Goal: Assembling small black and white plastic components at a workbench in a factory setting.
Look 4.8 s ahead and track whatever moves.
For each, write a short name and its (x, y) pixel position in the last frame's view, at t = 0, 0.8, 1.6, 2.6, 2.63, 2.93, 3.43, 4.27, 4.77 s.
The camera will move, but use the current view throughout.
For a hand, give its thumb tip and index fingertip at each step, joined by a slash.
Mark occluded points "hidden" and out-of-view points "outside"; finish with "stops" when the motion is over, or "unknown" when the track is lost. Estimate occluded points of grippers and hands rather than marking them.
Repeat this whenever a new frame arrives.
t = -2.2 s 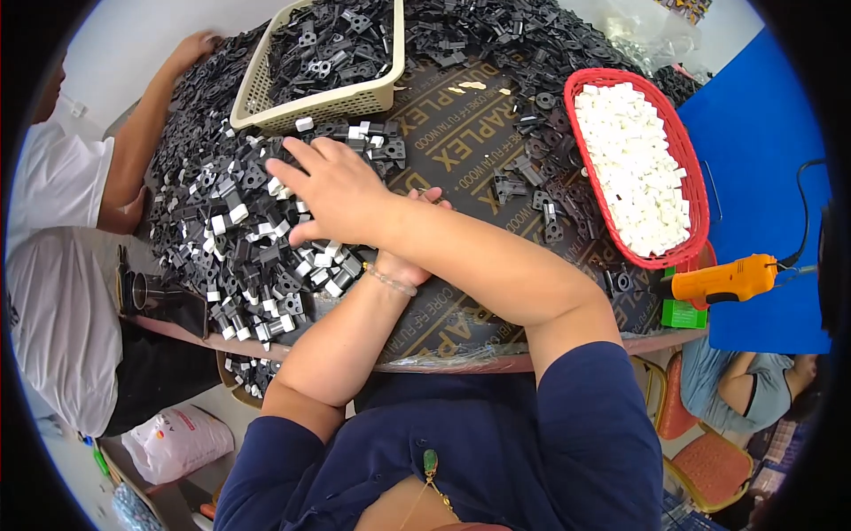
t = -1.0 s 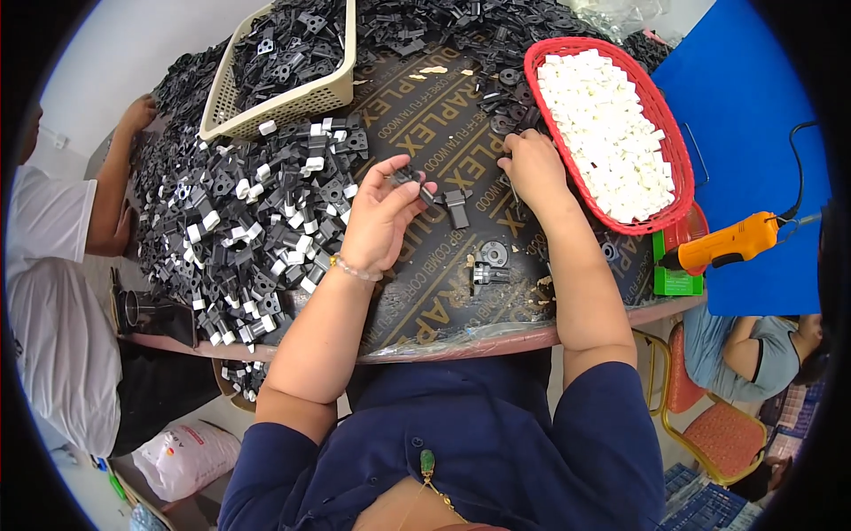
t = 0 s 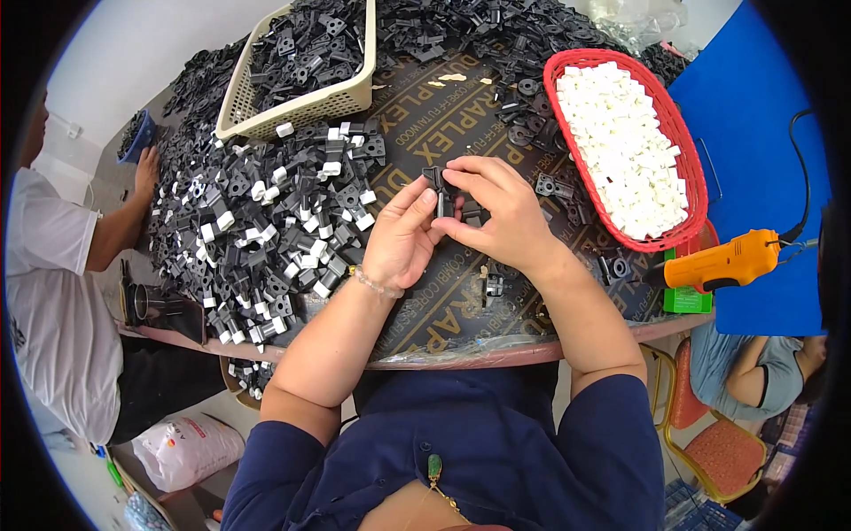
black plastic bracket: (435, 189) (455, 210) (415, 185) (369, 148) (348, 140) (309, 158) hidden hidden hidden
small white plastic cap: hidden hidden (512, 160) (367, 174) (346, 162) hidden hidden hidden hidden
black plastic bracket: (472, 212) (472, 212) (472, 212) (472, 212) (472, 212) (465, 208) (454, 200) (429, 192) (444, 199)
left hand: (429, 192)/(441, 177) (462, 228)/(467, 216) (433, 199)/(414, 172) (389, 175)/(432, 173) (391, 176)/(431, 174) (384, 177)/(416, 173) (450, 209)/(438, 181) (425, 191)/(433, 182) (436, 196)/(456, 186)
right hand: (445, 220)/(452, 175) (473, 195)/(476, 186) (510, 169)/(506, 153) (363, 196)/(365, 130) (335, 185)/(342, 117) (314, 168)/(318, 139) (461, 232)/(454, 183) (478, 189)/(465, 164) (462, 203)/(461, 167)

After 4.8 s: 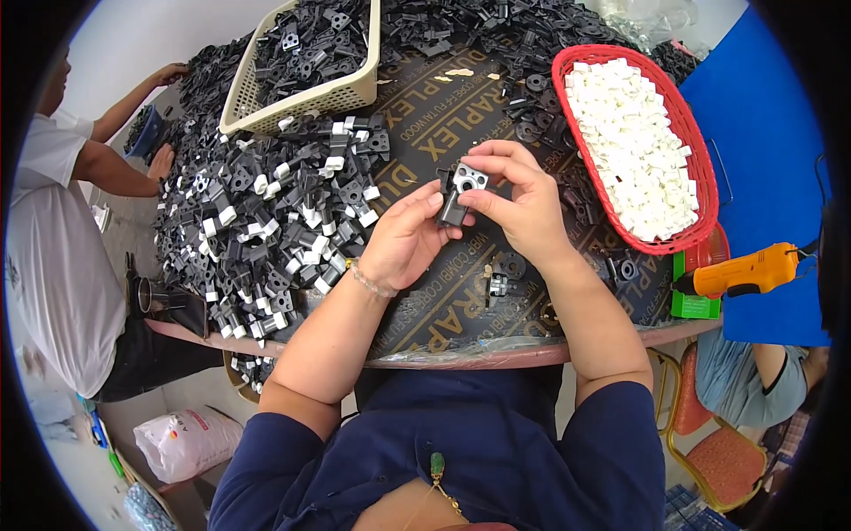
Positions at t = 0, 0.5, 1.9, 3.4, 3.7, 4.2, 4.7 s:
black plastic bracket: (447, 196) (465, 202) (430, 183) (440, 177) (271, 141) hidden hidden
small white plastic cap: hidden hidden (604, 161) (460, 202) (280, 164) hidden hidden
black plastic bracket: hidden hidden hidden hidden hidden (521, 87) (497, 161)
left hand: (439, 193)/(460, 183) (446, 205)/(473, 197) (438, 194)/(432, 161) (406, 171)/(441, 163) (402, 170)/(439, 169) (410, 179)/(435, 179) (452, 205)/(450, 171)
right hand: (466, 200)/(465, 163) (465, 211)/(461, 177) (612, 162)/(613, 158) (447, 223)/(432, 155) (283, 181)/(276, 107) (515, 107)/(516, 98) (512, 181)/(507, 154)

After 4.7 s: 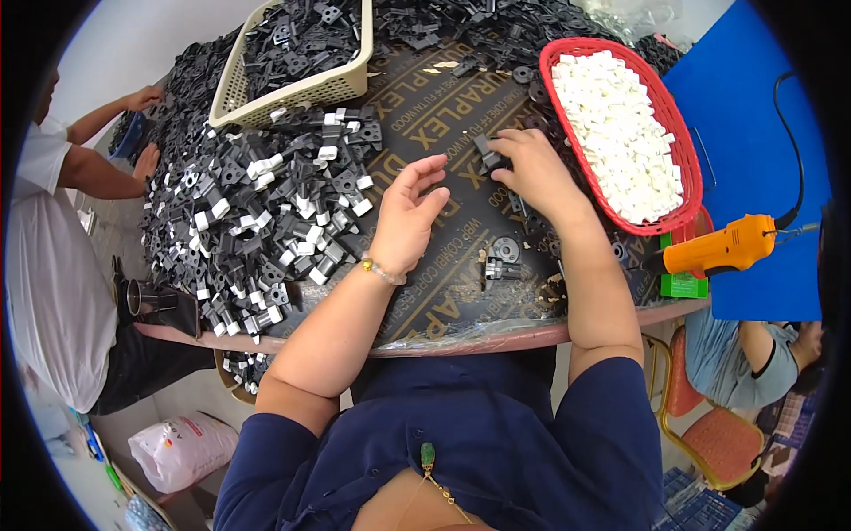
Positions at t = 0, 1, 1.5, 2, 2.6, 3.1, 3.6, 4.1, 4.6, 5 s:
black plastic bracket: (487, 150) (425, 175) (424, 170) (439, 176) (449, 179) (457, 187) (439, 166) (407, 167) (405, 170) (415, 135)
black plastic bracket half: hidden (500, 157) (443, 165) (458, 163) (455, 182) hidden hidden hidden hidden hidden
small white plastic cap: hidden hidden hidden hidden hidden hidden hidden (471, 161) (445, 179) (420, 170)
left hand: (446, 193)/(442, 160) (427, 187)/(425, 157) (428, 176)/(430, 146) (432, 179)/(434, 163) (440, 183)/(451, 165) (450, 205)/(448, 187) (435, 184)/(442, 173) (425, 177)/(407, 147) (427, 176)/(401, 160) (380, 152)/(429, 150)
right hand: (502, 169)/(497, 144) (501, 186)/(499, 164) (458, 198)/(462, 176) (462, 198)/(474, 181) (447, 207)/(450, 158) (467, 180)/(468, 178) (612, 159)/(619, 154) (475, 161)/(479, 150) (443, 187)/(445, 169) (401, 189)/(391, 121)

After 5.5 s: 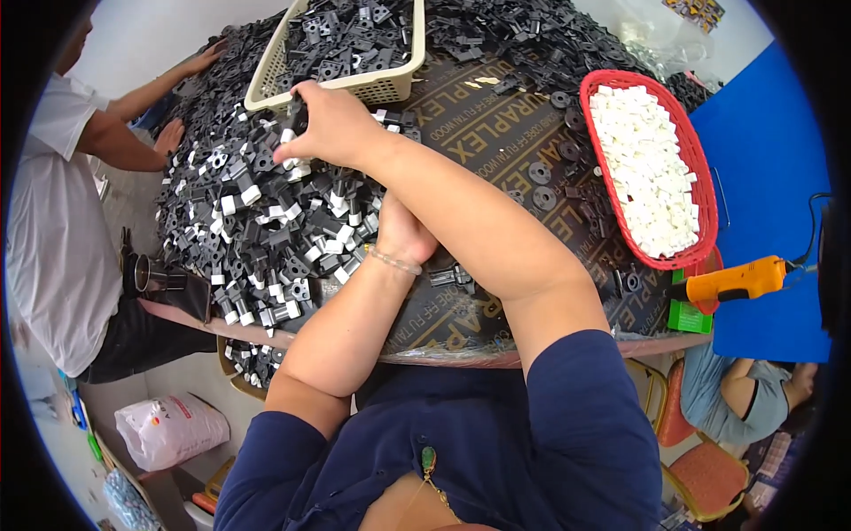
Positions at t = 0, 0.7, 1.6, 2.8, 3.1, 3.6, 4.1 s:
black plastic bracket: (453, 277) (463, 256) (471, 197) (490, 206) (496, 211) (465, 180) (459, 181)
black plastic bracket half: hidden hidden (558, 198) (503, 208) (503, 212) hidden hidden
small white plastic cap: hidden hidden hidden hidden hidden (617, 192) (506, 207)
left hand: (412, 167)/(437, 165) (462, 276)/(474, 243) (464, 193)/(465, 171) (491, 226)/(490, 189) (487, 228)/(485, 214) (471, 203)/(462, 170) (470, 198)/(457, 159)
right hand: (278, 156)/(301, 95) (562, 162)/(551, 151) (554, 214)/(553, 179) (509, 207)/(511, 189) (512, 213)/(516, 201) (625, 201)/(624, 191) (507, 215)/(505, 196)

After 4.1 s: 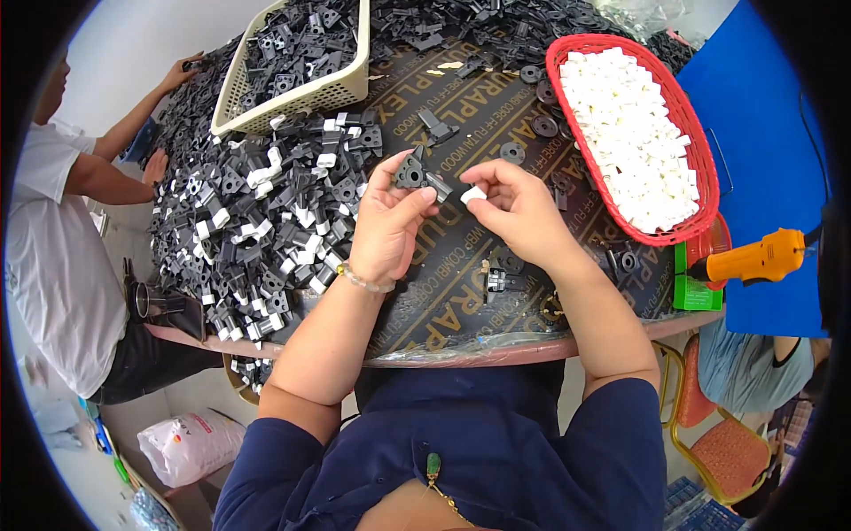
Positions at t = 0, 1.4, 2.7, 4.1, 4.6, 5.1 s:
black plastic bracket: (419, 175) (285, 152) hidden hidden hidden hidden
small white plastic cap: (472, 195) (278, 162) hidden hidden hidden hidden
black plastic bracket: (436, 127) (436, 127) (442, 181) (481, 199) (476, 195) (477, 186)
black plastic bracket half: hidden hidden (464, 175) (483, 195) (479, 195) hidden
left hand: (430, 191)/(415, 152) (392, 173)/(418, 171) (431, 188)/(440, 169) (463, 212)/(471, 193) (470, 220)/(465, 198) (470, 210)/(467, 200)
right hand: (474, 204)/(470, 184) (297, 168)/(305, 123) (472, 190)/(480, 178) (483, 190)/(475, 180) (481, 186)/(484, 185) (629, 153)/(634, 136)

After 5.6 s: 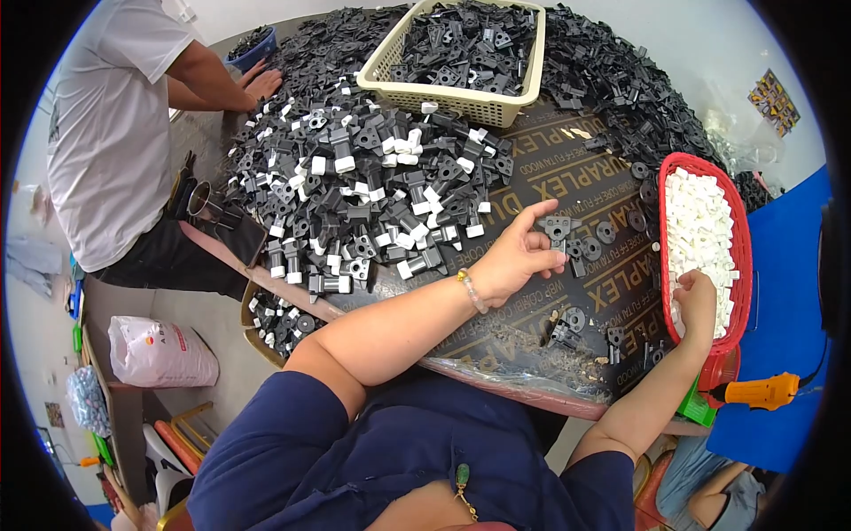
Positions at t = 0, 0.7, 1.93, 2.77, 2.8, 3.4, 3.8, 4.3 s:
black plastic bracket: (557, 234) (545, 233) (541, 240) (427, 157) (427, 157) hidden hidden hidden
small white plastic cap: (678, 284) (599, 244) (569, 261) hidden hidden hidden hidden hidden
black plastic bracket: (522, 228) (522, 228) (522, 228) (522, 228) (522, 228) (522, 228) (533, 214) (535, 207)
left hand: (564, 256)/(560, 217) (558, 250)/(547, 220) (557, 259)/(555, 216) (525, 210)/(542, 218) (524, 212)/(541, 218) (500, 189)/(507, 177) (525, 202)/(529, 184) (522, 202)/(523, 184)
right hand: (680, 291)/(685, 280) (605, 247)/(605, 233) (565, 267)/(567, 243) (411, 182)/(427, 133) (441, 164)/(452, 128) (587, 170)/(581, 159) (561, 235)/(563, 217) (569, 276)/(578, 254)

